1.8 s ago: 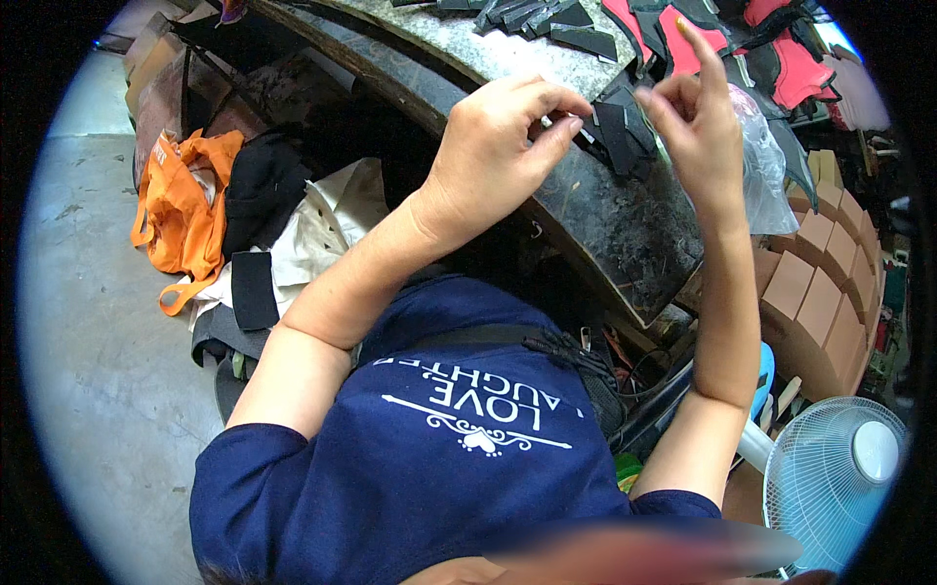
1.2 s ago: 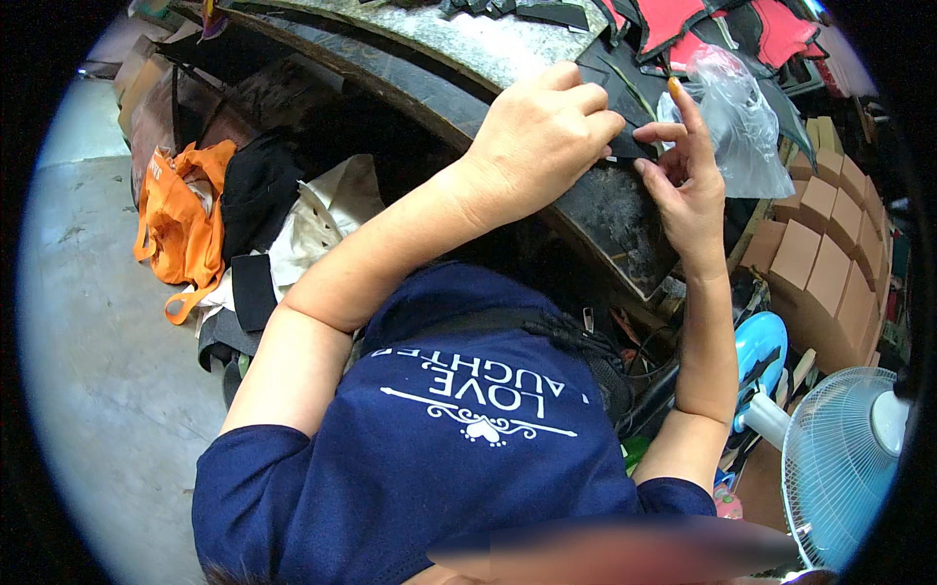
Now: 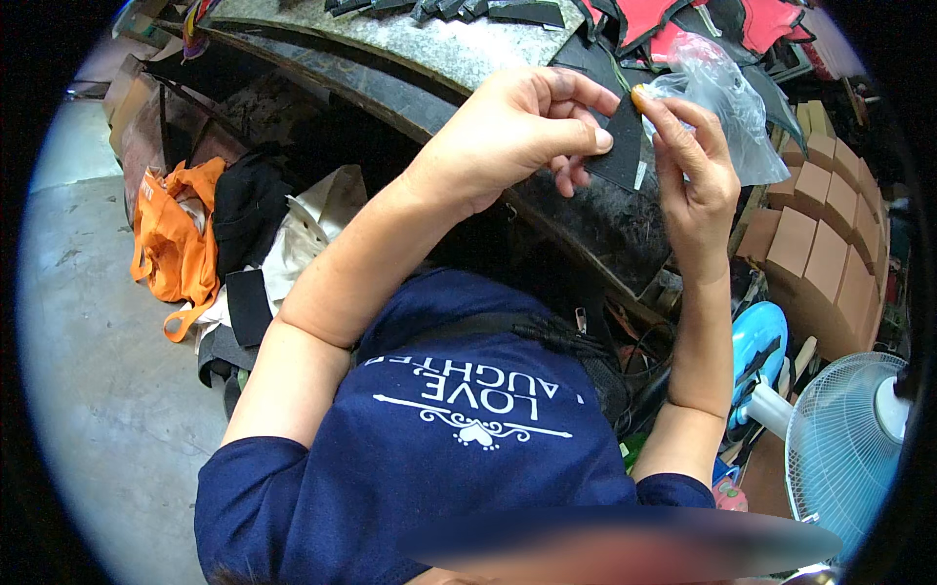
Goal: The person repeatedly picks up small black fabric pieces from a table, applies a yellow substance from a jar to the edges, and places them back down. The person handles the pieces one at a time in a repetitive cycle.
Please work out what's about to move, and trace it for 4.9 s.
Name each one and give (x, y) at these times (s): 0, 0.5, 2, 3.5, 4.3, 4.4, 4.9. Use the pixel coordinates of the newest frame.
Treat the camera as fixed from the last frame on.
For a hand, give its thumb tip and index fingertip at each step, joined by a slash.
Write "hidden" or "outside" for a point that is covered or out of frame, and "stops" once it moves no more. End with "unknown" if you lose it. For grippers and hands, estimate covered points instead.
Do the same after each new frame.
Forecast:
small black fabric piece: (622, 143) (610, 122) (530, 21) hidden hidden hidden hidden
small black fabric piece: hidden hidden hidden (608, 136) (621, 144) (620, 151) (614, 160)
left hand: (610, 138)/(613, 113) (597, 110)/(603, 88) (532, 72)/(520, 62) (581, 144)/(598, 105) (620, 153)/(609, 124) stops
right hand: (654, 136)/(635, 97) (658, 170)/(624, 149) outside (649, 140)/(680, 84) (654, 176)/(692, 107) (644, 180)/(684, 107) (658, 173)/(651, 120)

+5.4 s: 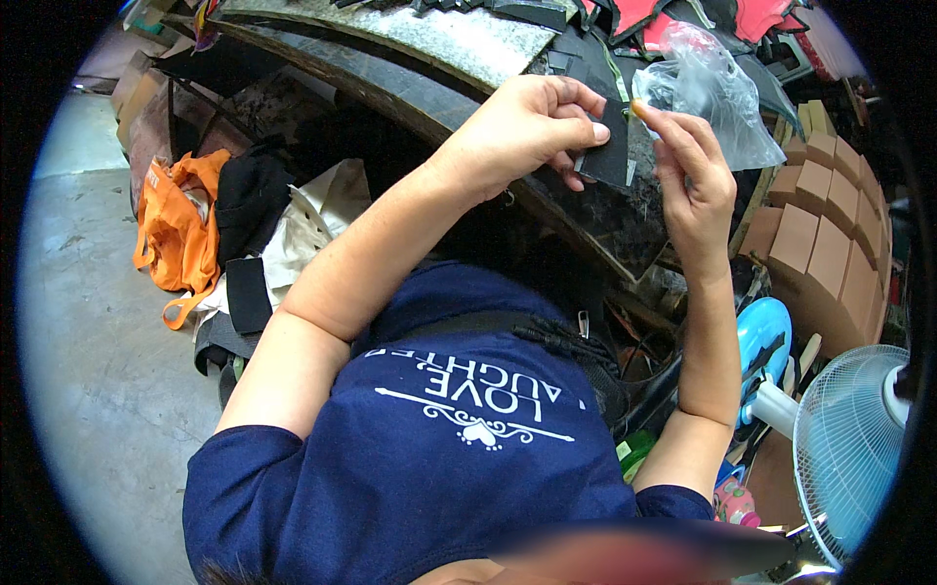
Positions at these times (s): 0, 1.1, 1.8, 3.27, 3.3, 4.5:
small black fabric piece: (609, 146) (601, 97) (524, 13) stops
small black fabric piece: hidden hidden hidden (609, 143) (609, 143) (593, 112)
left hand: (614, 133)/(610, 118) (590, 93)/(583, 89) (546, 78)/(540, 34) (590, 108)/(609, 73) (588, 109)/(606, 77) (578, 112)/(582, 100)
right hand: (655, 145)/(634, 103) (622, 131)/(663, 61) (608, 49)/outside (648, 127)/(669, 62) (648, 128)/(669, 62) (632, 133)/(618, 77)

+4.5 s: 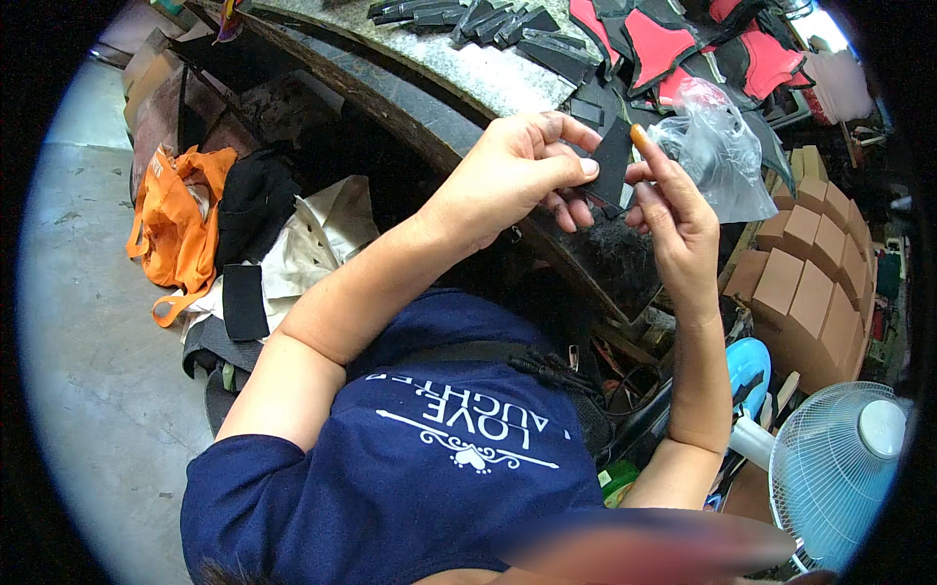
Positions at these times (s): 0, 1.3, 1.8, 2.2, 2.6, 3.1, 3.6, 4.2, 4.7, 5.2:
small black fabric piece: (609, 164) (618, 118) (530, 69) stops
small black fabric piece: hidden hidden hidden hidden hidden hidden hidden (628, 192) (629, 194) (655, 181)
left hand: (595, 163)/(598, 150) (605, 133)/(603, 130) (572, 104)/(577, 116) (533, 121)/(532, 99) (548, 119)/(544, 85) (547, 118)/(541, 89) (541, 112)/(533, 89) (574, 162)/(590, 140) (593, 200)/(607, 171) (604, 195)/(622, 155)
right hand: (640, 185)/(634, 132) (637, 175)/(680, 108) (609, 91)/(614, 43) (598, 86)/(608, 27) outside outside outside (658, 186)/(681, 118) (654, 205)/(648, 123) (664, 192)/(699, 112)

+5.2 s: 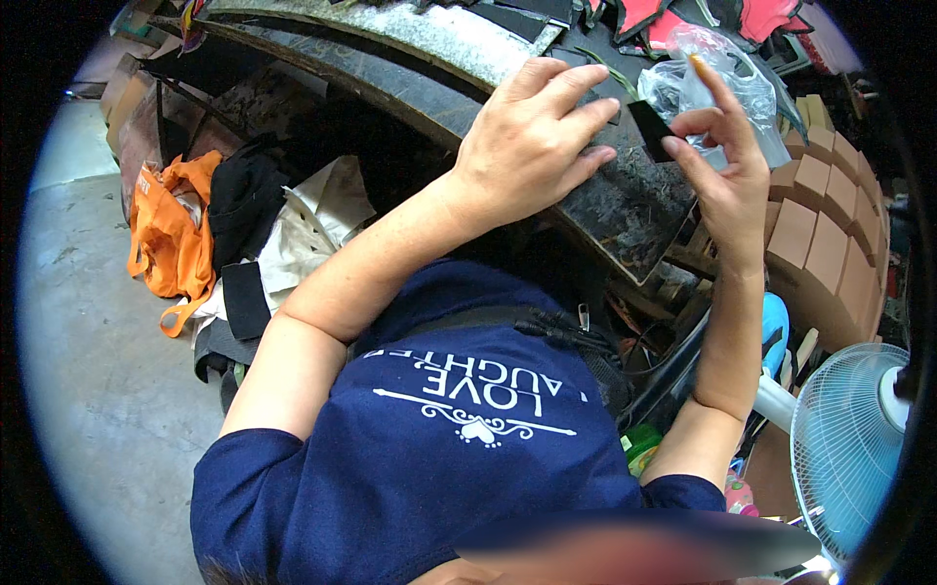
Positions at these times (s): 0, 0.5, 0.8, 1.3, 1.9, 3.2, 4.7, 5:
small black fabric piece: (653, 130) (599, 142) (601, 156) (598, 135) (555, 57) hidden (505, 20) (505, 20)
left hand: (599, 148)/(614, 104) (590, 122)/(593, 112) (594, 130)/(599, 123) (582, 106)/(587, 96) (518, 61)/(504, 29) (531, 92)/(528, 49) (594, 113)/(596, 98) (590, 113)/(594, 99)
right hand: (665, 141)/(693, 53) (635, 136)/(615, 99) (645, 131)/(618, 100) (648, 157)/(620, 139) (595, 92)/(621, 14) outside (634, 135)/(638, 77) (636, 124)/(618, 81)

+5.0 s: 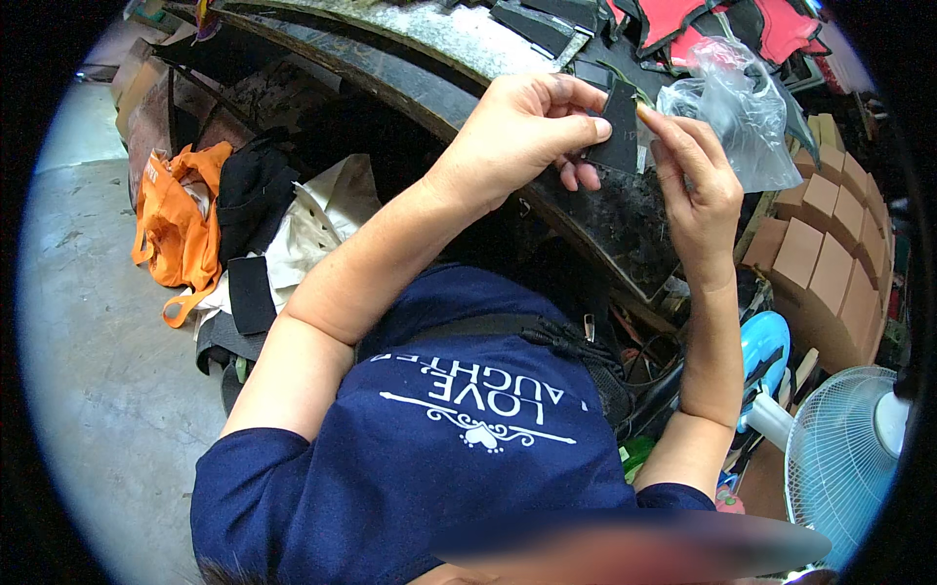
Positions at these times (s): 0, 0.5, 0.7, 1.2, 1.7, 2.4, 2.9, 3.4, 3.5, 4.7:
small black fabric piece: (618, 129) (614, 129) (609, 119) (601, 93) (559, 60) hidden hidden (533, 33) stops
small black fabric piece: hidden hidden hidden hidden hidden hidden (604, 108) (604, 108) (606, 107) (612, 153)
left hand: (611, 129)/(615, 114) (607, 122)/(613, 111) (602, 111)/(608, 101) (580, 98)/(574, 107) (546, 94)/(545, 63) (548, 103)/(551, 66) (548, 94)/(549, 54) (535, 82)/(535, 43) (534, 81)/(533, 44) (605, 130)/(600, 140)
right hand: (654, 141)/(640, 98) (656, 160)/(631, 123) (661, 184)/(628, 153) (633, 121)/(672, 50) (580, 62)/(588, 9) outside outside (585, 126)/(624, 25) (587, 131)/(619, 29) (655, 149)/(640, 109)

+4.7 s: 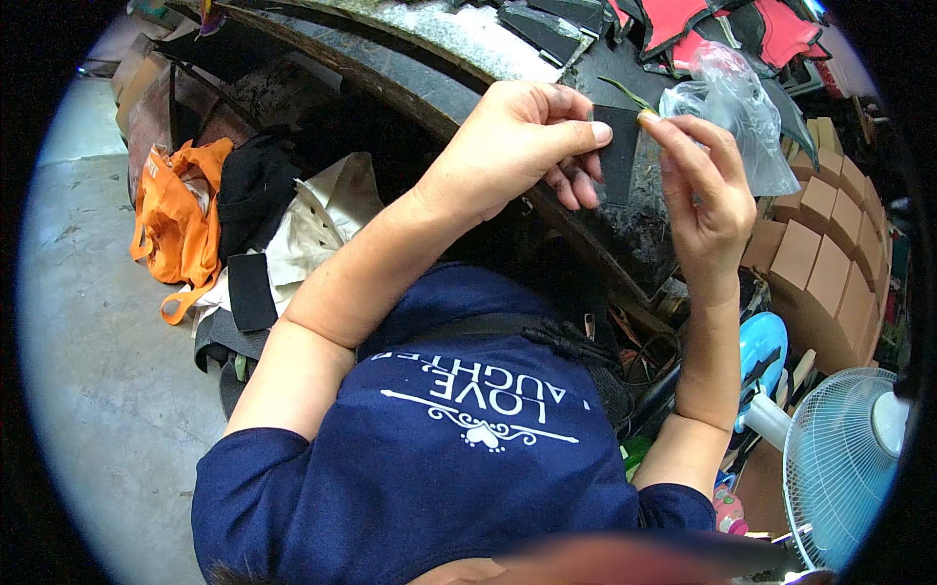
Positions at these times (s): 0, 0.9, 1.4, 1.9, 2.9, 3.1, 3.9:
small black fabric piece: (615, 154) (612, 141) (607, 143) (582, 118) hidden hidden (531, 62)
left hand: (609, 131)/(604, 140) (605, 112)/(601, 125) (599, 123)/(595, 128) (563, 106)/(554, 86) outside outside unknown
right hand: (657, 150)/(644, 110) (666, 206)/(644, 179) (662, 208)/(633, 190) (603, 112)/(609, 34) unknown

